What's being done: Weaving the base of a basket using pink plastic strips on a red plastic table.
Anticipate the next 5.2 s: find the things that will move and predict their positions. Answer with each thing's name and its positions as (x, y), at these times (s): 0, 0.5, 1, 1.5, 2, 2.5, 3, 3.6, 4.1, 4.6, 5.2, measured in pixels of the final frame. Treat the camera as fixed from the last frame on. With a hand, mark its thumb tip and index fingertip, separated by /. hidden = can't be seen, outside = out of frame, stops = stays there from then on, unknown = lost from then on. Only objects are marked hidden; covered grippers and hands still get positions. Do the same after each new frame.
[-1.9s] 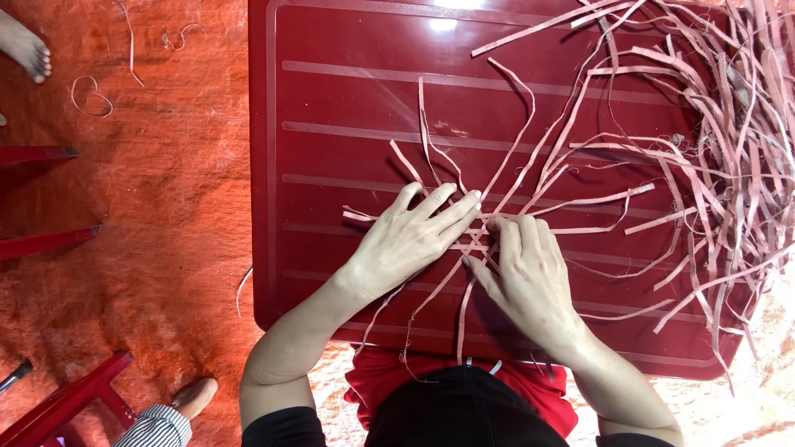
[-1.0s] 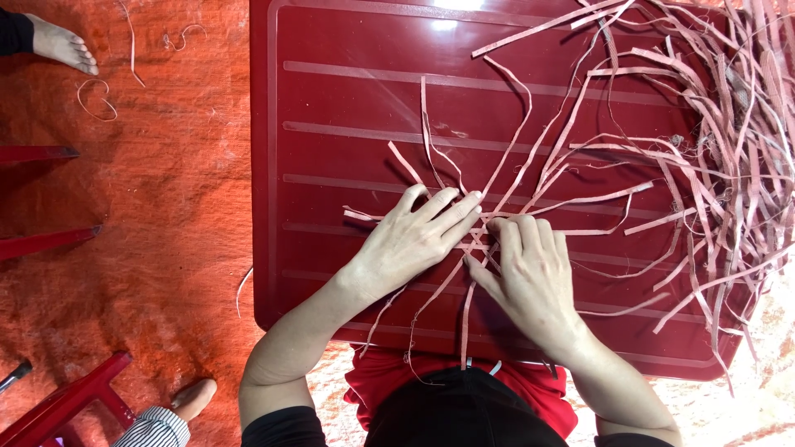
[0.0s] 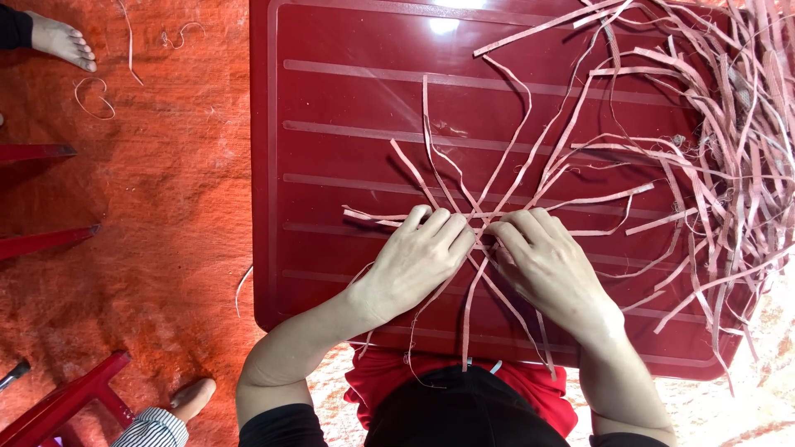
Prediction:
left hand: (458, 239)/(460, 233) (456, 235)/(466, 233) (456, 236)/(464, 236) (456, 238)/(465, 235) (444, 247)/(454, 212) (448, 247)/(461, 220) (449, 246)/(459, 220) (447, 242)/(461, 220) (447, 238)/(465, 217) (456, 241)/(465, 220) (452, 257)/(466, 218)
right hand: (504, 256)/(495, 233) (504, 253)/(495, 236) (515, 256)/(496, 239) (519, 260)/(496, 238) (502, 252)/(493, 211) (507, 251)/(493, 223) (505, 244)/(493, 223) (504, 245)/(493, 224) (517, 244)/(493, 210) (508, 244)/(490, 220) (504, 247)/(487, 218)

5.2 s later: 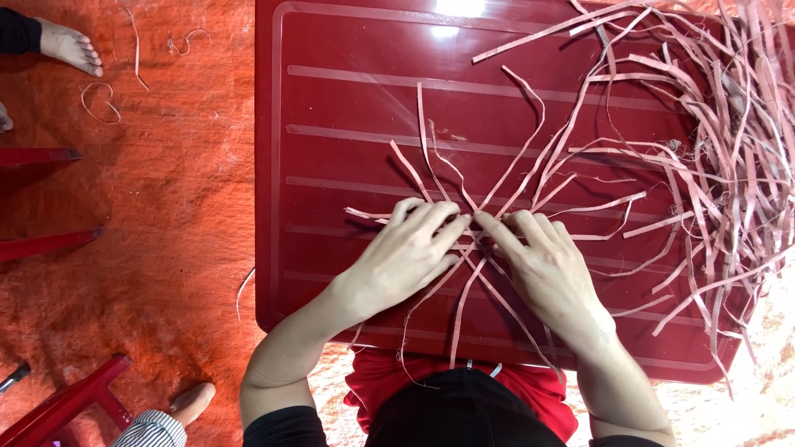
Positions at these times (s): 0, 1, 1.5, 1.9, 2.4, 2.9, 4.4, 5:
woven pink strip basket base: (476, 236) (472, 236) (463, 228) (458, 207) (444, 202) (464, 225) (476, 235) (474, 236)
left hand: (452, 258)/(465, 220) (472, 269)/(453, 245) (449, 264)/(459, 210) (429, 246)/(444, 187) (416, 241)/(428, 179) (431, 251)/(452, 200) (455, 259)/(457, 215) (459, 260)/(456, 215)
right hand: (502, 248)/(486, 220) (510, 248)/(479, 220) (499, 241)/(482, 216) (536, 229)/(533, 198) (542, 229)/(528, 210) (543, 281)/(532, 253) (502, 259)/(493, 219) (505, 257)/(497, 226)

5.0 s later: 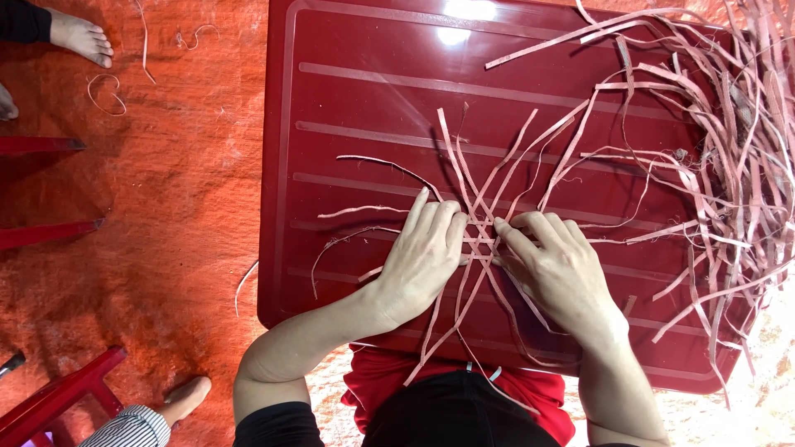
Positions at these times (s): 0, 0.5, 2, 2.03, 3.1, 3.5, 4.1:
left hand: (463, 262)/(462, 217) (467, 249)/(460, 220) (460, 239)/(472, 217) (461, 236)/(472, 217) (464, 227)/(465, 221) (462, 230)/(471, 223) (465, 277)/(464, 229)
right hand: (510, 261)/(503, 229) (512, 254)/(504, 232) (492, 258)/(498, 229) stops

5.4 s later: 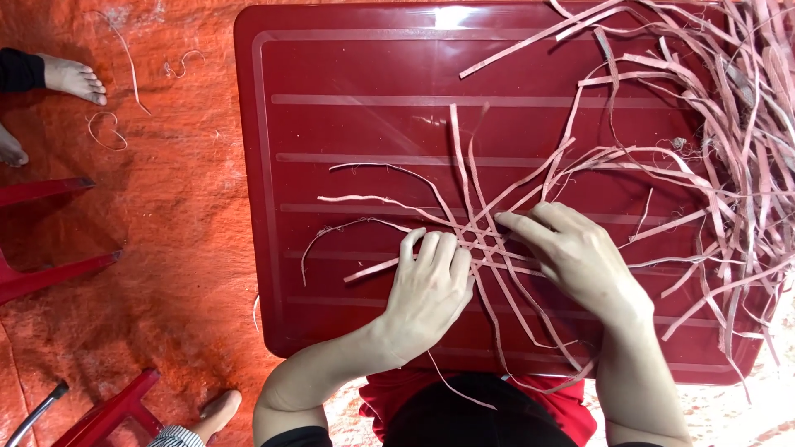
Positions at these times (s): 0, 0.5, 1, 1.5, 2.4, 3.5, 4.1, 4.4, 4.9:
left hand: (464, 277)/(456, 263) (456, 265)/(455, 263) (461, 279)/(448, 241) (463, 279)/(454, 238) (444, 267)/(459, 227) (468, 255)/(462, 231) stops
right hand: (524, 236)/(506, 223) (529, 233)/(507, 224) (526, 229)/(506, 216) (539, 240)/(488, 206) (524, 247)/(498, 212) (506, 242)/(497, 217) stops

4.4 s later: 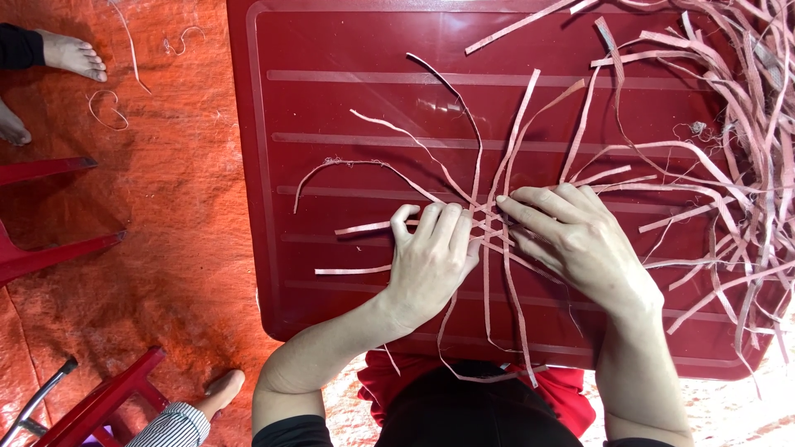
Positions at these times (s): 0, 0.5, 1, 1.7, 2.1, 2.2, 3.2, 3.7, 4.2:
woven pink strip basket base: (487, 225) (487, 226) (487, 226) (485, 225) (482, 225) (481, 226) (469, 245) stops
left hand: (469, 240)/(465, 220) (466, 239)/(463, 224) (467, 228)/(465, 226) (468, 239)/(460, 220) (418, 204)/(464, 185) (443, 202)/(452, 191) (435, 253)/(435, 259) (449, 237)/(459, 222) (449, 251)/(462, 226)
right hand: (511, 229)/(500, 208) (512, 228)/(501, 209) (514, 233)/(500, 202) (515, 230)/(499, 198) (493, 286)/(542, 290) (500, 280)/(534, 280) (534, 236)/(529, 244) (493, 276)/(510, 230) (490, 270)/(503, 235)

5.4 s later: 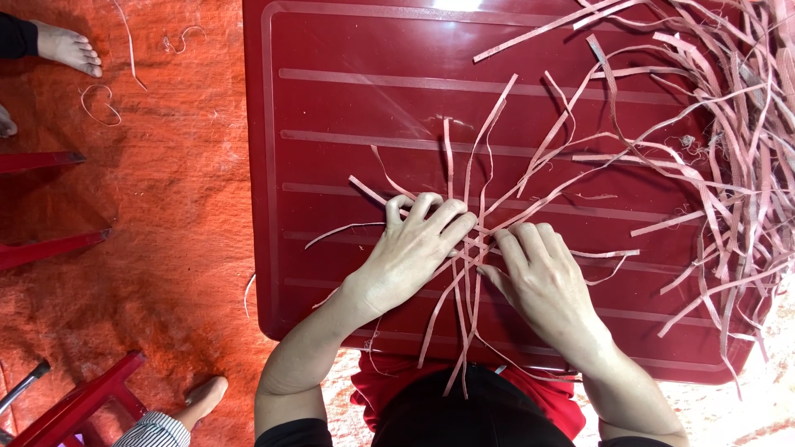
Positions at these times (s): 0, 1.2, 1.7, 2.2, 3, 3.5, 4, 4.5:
woven pink strip basket base: (472, 245) (471, 244) (468, 242) (469, 258) (449, 252) (473, 281) (471, 280) (449, 282)
loose pink plastic strip: (621, 135) (621, 135) (621, 135) (621, 135) (621, 135) (660, 147) (681, 140) (645, 161)
left hand: (452, 251)/(467, 225) (453, 250)/(464, 226) (441, 241)/(449, 219) (447, 228)/(449, 188) (426, 213)/(430, 201) (455, 240)/(459, 237) (445, 234)/(458, 232) (436, 261)/(431, 238)
right hand: (487, 266)/(501, 237) (493, 266)/(502, 239) (512, 262)/(520, 234) (518, 275)/(512, 260) (558, 259)/(557, 229) (684, 270)/(620, 182) (703, 197)/(649, 164) (657, 176)/(628, 170)

